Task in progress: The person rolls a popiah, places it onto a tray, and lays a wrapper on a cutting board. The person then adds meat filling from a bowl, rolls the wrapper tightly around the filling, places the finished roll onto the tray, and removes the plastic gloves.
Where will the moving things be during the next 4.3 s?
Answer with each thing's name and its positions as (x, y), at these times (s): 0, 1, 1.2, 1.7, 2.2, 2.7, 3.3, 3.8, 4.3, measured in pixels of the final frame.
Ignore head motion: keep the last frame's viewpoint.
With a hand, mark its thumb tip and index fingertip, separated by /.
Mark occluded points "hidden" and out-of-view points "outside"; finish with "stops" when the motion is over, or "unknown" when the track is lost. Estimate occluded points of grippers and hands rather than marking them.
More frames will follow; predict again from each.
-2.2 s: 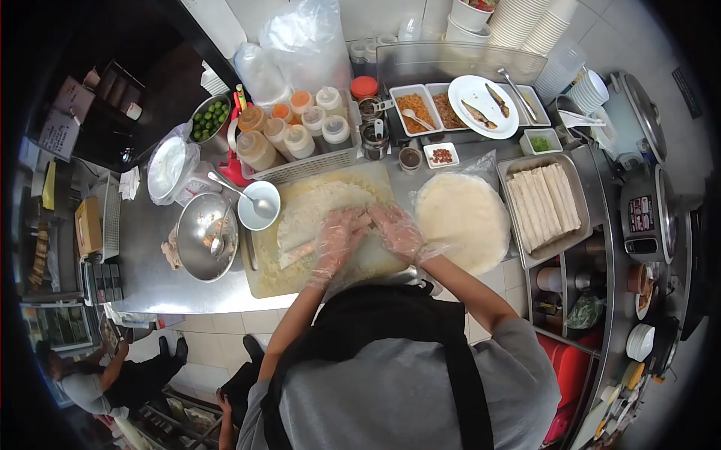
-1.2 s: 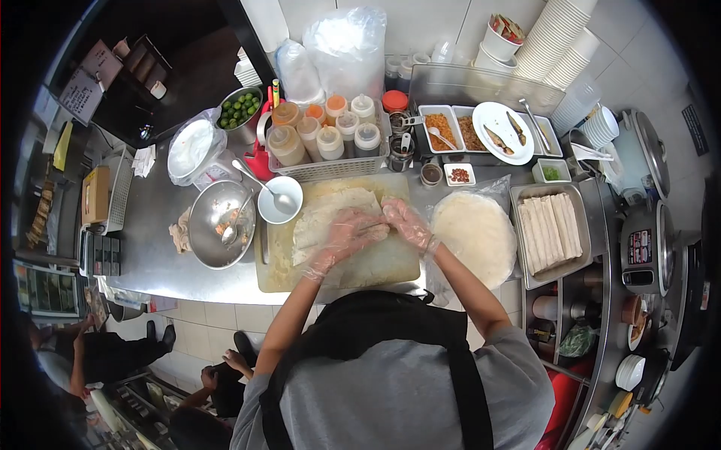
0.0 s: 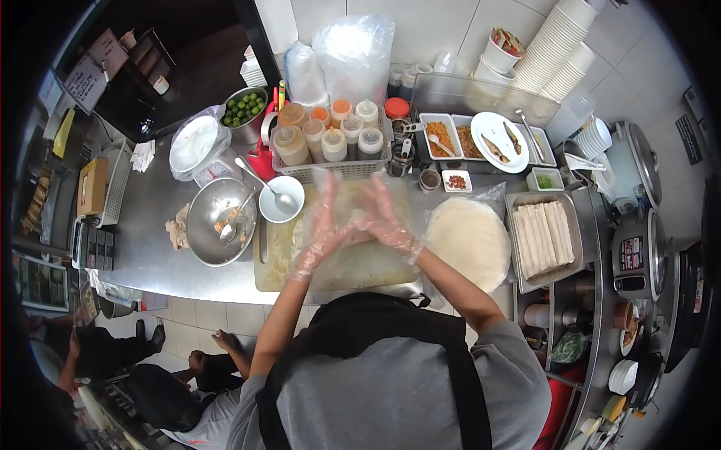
left hand: (366, 225)/(330, 175) (286, 227)/(283, 223) (289, 225)/(288, 220) (299, 261)/(296, 251) (304, 252)/(300, 247) (314, 270)/(305, 246) (304, 272)/(290, 249) (325, 267)/(311, 244) (314, 264)/(315, 247)
right hand: (358, 217)/(368, 183) (377, 240)/(378, 234) (377, 241)/(378, 234) (377, 242)/(380, 236) (377, 242)/(380, 235) (377, 243)/(379, 233) (313, 252)/(313, 246) (315, 254)/(315, 248) (320, 242)/(307, 221)

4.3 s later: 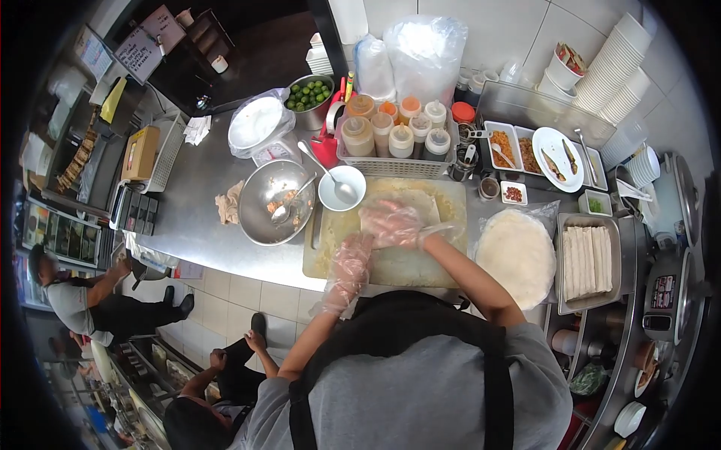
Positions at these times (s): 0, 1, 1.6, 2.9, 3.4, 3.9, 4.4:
popiah roll (wrapper with meat filling): (403, 228) (397, 227) (396, 222) (393, 216) (395, 241) (388, 236) (387, 233)
left hand: (367, 257)/(370, 240) (366, 233)/(367, 222) (366, 240)/(365, 226) (369, 226)/(370, 215) (367, 251)/(371, 235) (362, 247)/(363, 229) (360, 243)/(361, 226)
right hand: (375, 236)/(365, 213) (433, 229)/(433, 221) (429, 226)/(427, 217) (415, 225)/(409, 209) (421, 248)/(418, 233) (417, 245)/(415, 233) (364, 210)/(361, 196)

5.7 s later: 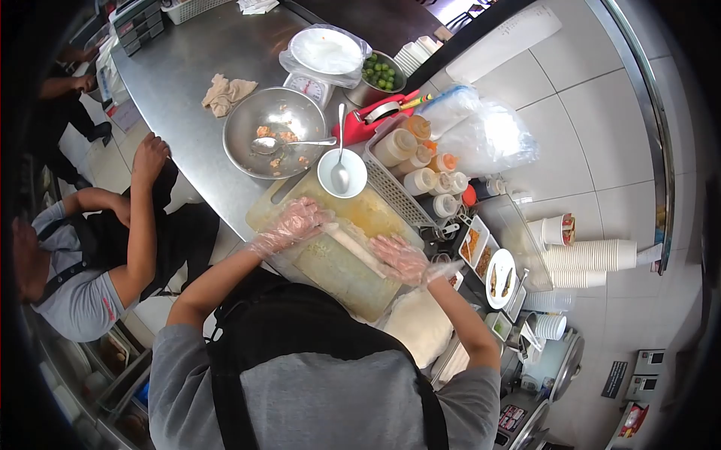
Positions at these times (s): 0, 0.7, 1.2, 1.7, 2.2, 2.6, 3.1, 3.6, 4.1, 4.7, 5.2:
popiah roll (wrapper with meat filling): (354, 246) (354, 247) (356, 249) (352, 243) (352, 243) (356, 247) (356, 247) (357, 247) (374, 245) (375, 249) (382, 240)
left hand: (317, 231)/(327, 218) (317, 232)/(329, 219) (317, 233)/(329, 218) (323, 230)/(332, 216) (323, 229)/(330, 216) (322, 230)/(330, 217) (319, 229)/(331, 215) (333, 226)/(342, 213) (348, 243)/(374, 227) (359, 240)/(376, 222) (387, 258)/(392, 244)
right hand: (382, 273)/(371, 246) (355, 255)/(342, 226) (386, 281)/(386, 252) (354, 210)/(352, 195) (364, 258)/(361, 237) (354, 254)/(346, 223) (351, 251)/(343, 223) (374, 277)/(379, 263) (377, 262)/(386, 249) (381, 261)/(389, 246) (398, 263)/(410, 245)

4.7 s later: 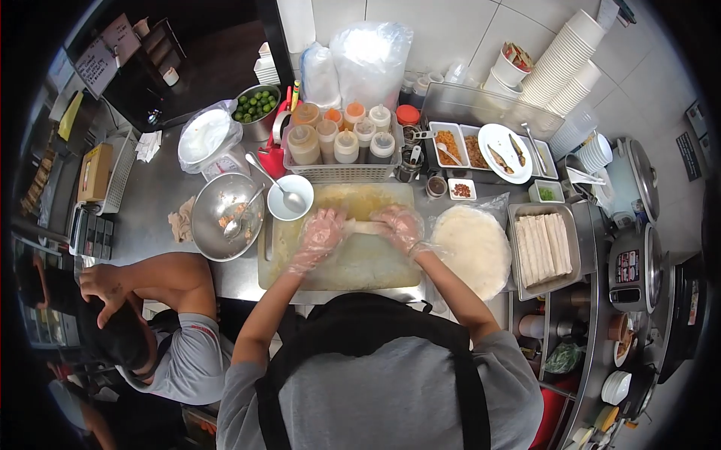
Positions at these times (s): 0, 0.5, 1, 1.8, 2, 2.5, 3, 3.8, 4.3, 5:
popiah roll (wrapper with meat filling): (364, 227) (355, 218) (383, 232) (449, 231) (532, 227) (550, 253) hidden hidden hidden hidden
left hand: (345, 232)/(344, 208) (375, 227)/(369, 213) (404, 240)/(402, 233) (436, 185)/(429, 154) (412, 199)/(409, 176) (414, 243)/(404, 218) (369, 302)/(278, 258) (248, 362)/(276, 321) (292, 294)/(332, 264) (303, 265)/(322, 255)
right hand: (378, 231)/(374, 215) (381, 225)/(380, 201) (398, 229)/(392, 212) (446, 256)/(444, 230) (524, 238)/(534, 227) (552, 241)/(557, 239) (374, 311)/(356, 274) (271, 319)/(259, 303) (332, 267)/(333, 258) (401, 208)/(399, 187)

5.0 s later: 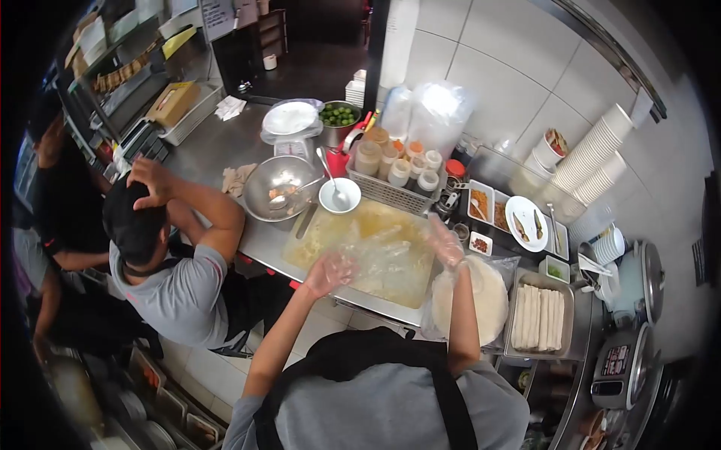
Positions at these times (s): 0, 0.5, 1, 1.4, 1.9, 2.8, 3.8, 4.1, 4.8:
left hand: (329, 251)/(348, 251) (358, 272)/(360, 262) (338, 296)/(327, 294) (357, 310)/(349, 281) (386, 298)/(370, 265) (421, 235)/(423, 228) outside outside/(459, 439) unknown
right hand: (427, 232)/(431, 217) (415, 201)/(414, 173) (338, 173)/(344, 159) (375, 159)/(372, 142) (410, 226)/(422, 214) (419, 238)/(426, 231) (387, 326)/(373, 312) (298, 217)/(299, 216) (295, 219)/(293, 217)

